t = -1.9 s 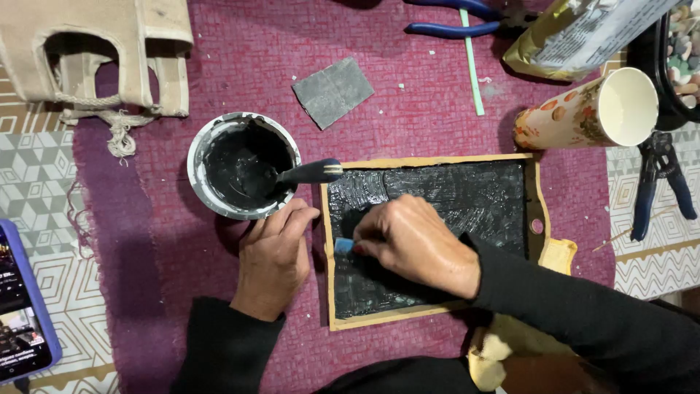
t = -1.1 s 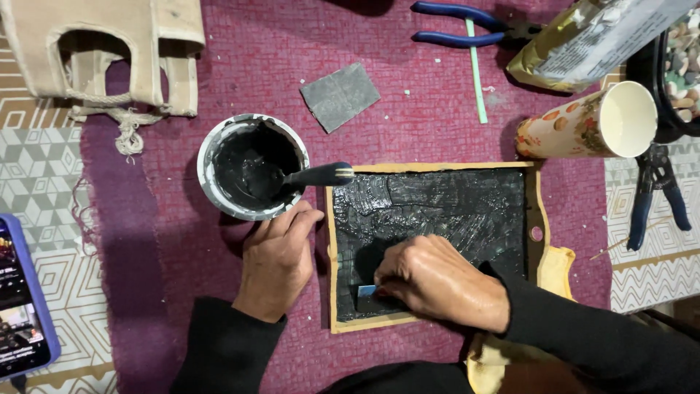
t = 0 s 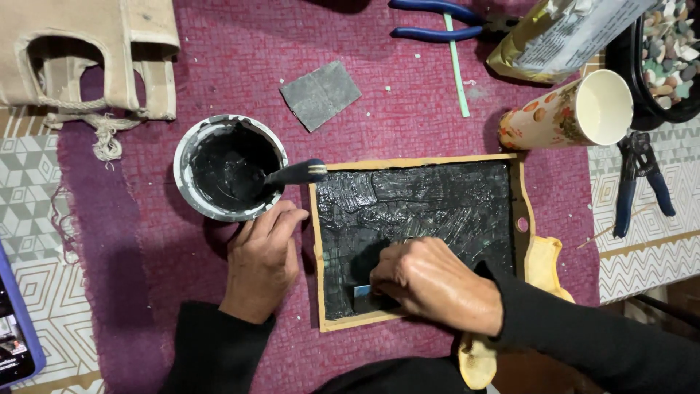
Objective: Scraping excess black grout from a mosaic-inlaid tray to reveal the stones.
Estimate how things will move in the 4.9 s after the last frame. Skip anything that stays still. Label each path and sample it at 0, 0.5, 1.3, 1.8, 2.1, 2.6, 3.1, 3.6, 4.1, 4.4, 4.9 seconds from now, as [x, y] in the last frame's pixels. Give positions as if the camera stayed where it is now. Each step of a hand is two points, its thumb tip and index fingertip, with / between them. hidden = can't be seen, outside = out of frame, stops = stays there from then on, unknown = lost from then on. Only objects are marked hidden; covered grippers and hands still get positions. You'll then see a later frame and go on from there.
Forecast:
small blue plastic scraper card: [364, 297] [368, 227] [388, 268] [348, 202] [360, 228] [341, 196] [335, 203] [358, 197] [341, 197] [377, 195] [445, 197]
right hand: [388, 282]/[381, 284] [390, 217]/[384, 216] [413, 251]/[404, 253] [372, 198]/[371, 190] [383, 228]/[381, 226] [366, 196]/[366, 198] [358, 203]/[357, 207] [379, 201]/[380, 198] [360, 201]/[362, 204] [396, 200]/[397, 200] [465, 204]/[466, 203]

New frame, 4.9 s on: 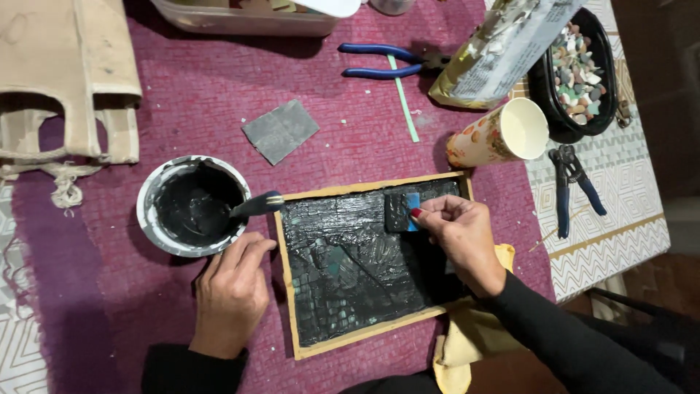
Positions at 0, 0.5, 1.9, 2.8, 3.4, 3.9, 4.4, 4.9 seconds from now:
small blue plastic scraper card: [402, 212] [396, 208] [401, 254] [442, 214] [371, 278] [373, 242] [357, 244] [352, 277]
left hand: [254, 267]/[269, 242] [254, 264]/[268, 244] [241, 268]/[263, 240] stops
right hand: [421, 217]/[421, 216] [408, 227]/[406, 224] [412, 268]/[410, 260] [451, 233]/[450, 220] [380, 302]/[377, 287] [375, 263]/[371, 249] [374, 260]/[365, 248] [370, 307]/[350, 292]

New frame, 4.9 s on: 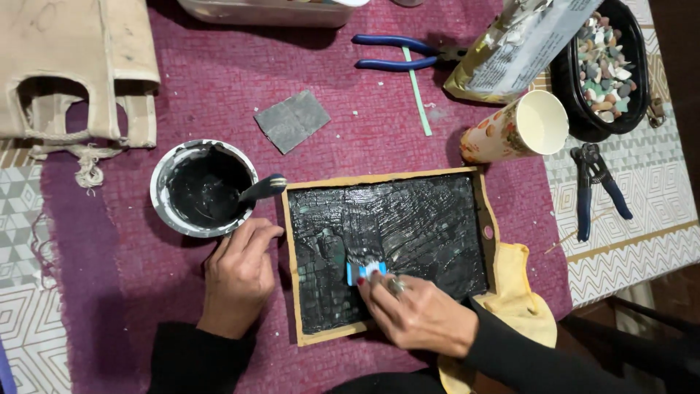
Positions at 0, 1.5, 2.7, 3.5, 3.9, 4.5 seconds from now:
small blue plastic scraper card: [365, 268] [346, 254] [352, 244] [392, 234] outside outside
right hand: [382, 298]/[363, 282] [370, 273]/[363, 267] [384, 247]/[371, 242] [416, 238]/[406, 223] outside outside

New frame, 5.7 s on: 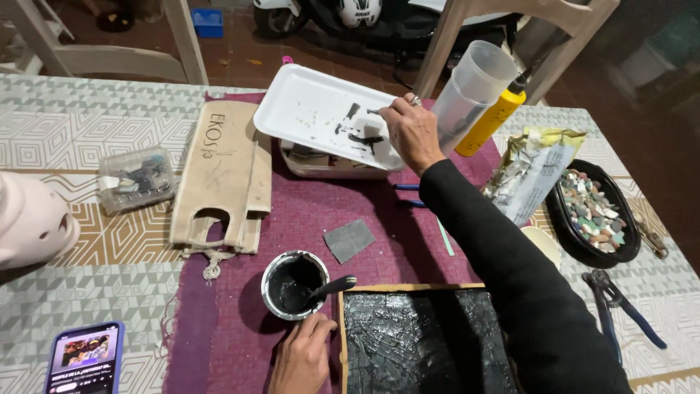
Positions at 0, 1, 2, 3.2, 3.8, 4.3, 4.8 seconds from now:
small blue plastic scraper card: [376, 112] [376, 128] [374, 122] [415, 156] [443, 332] [448, 363] [431, 377]
right hand: [390, 112]/[387, 114] [386, 124]/[383, 124] [385, 114]/[377, 118] [433, 158]/[425, 156] [455, 349]/[447, 338] [451, 380]/[445, 371] outside

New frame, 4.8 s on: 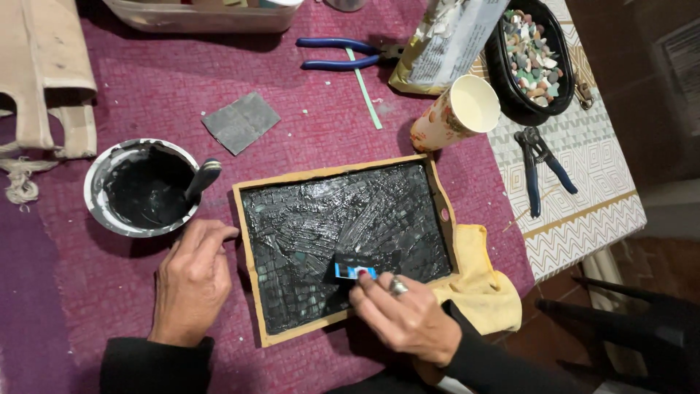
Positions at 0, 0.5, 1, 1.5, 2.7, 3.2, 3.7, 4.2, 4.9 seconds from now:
small blue plastic scraper card: [354, 266] [347, 240] [348, 215] [336, 204] [316, 198] [330, 202] [293, 264] [327, 267] [276, 239]
left hand: [211, 254]/[232, 230] [211, 252]/[232, 231] [209, 251]/[231, 233] [212, 255]/[232, 233] [203, 254]/[208, 242] [200, 251]/[208, 241] [211, 257]/[231, 233] stops
right hand: [357, 292]/[357, 287] [353, 255]/[357, 267] [355, 233]/[357, 242] [342, 224]/[343, 227] [356, 210]/[328, 191] [368, 204]/[336, 203] [314, 270]/[304, 260] [356, 269]/[362, 269] [298, 246]/[303, 244]

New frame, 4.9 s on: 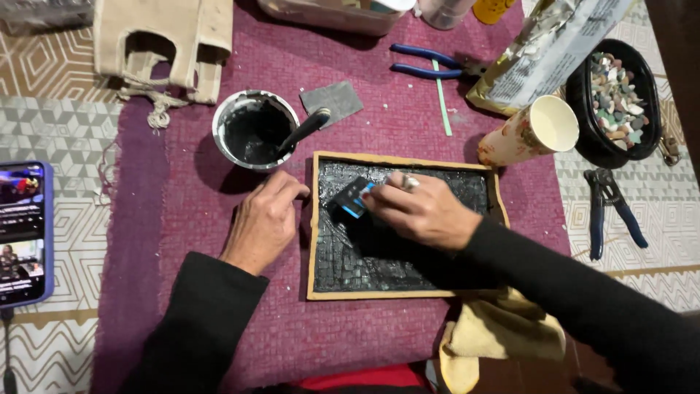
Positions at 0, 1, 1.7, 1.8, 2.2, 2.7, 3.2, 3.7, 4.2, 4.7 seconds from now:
small blue plastic scraper card: [354, 197] [377, 262] [511, 222] [507, 223] [545, 223] [586, 262] [551, 315] [546, 353] [545, 283] [442, 223]
wooden mosaic tray covered in black grout: [407, 228] [407, 228] [396, 227] [395, 229] [404, 231] [404, 253] [409, 274] [401, 239] [378, 226] [377, 219]
left hand: [286, 199]/[307, 192] [284, 201]/[306, 192] [293, 289]/[294, 260] [292, 293]/[290, 266] [296, 316]/[290, 279] [328, 346]/[340, 315] [344, 318]/[335, 283] [333, 226]/[323, 186] [315, 183]/[320, 153] [299, 207]/[305, 176]
right hand: [372, 206]/[374, 208] [399, 264]/[387, 263] [523, 238]/[521, 228] [518, 238]/[516, 228] [562, 246]/[554, 233] [599, 287]/[579, 272] [560, 332]/[547, 313] [559, 363]/[544, 359] [561, 308]/[552, 294] [466, 246]/[466, 227]

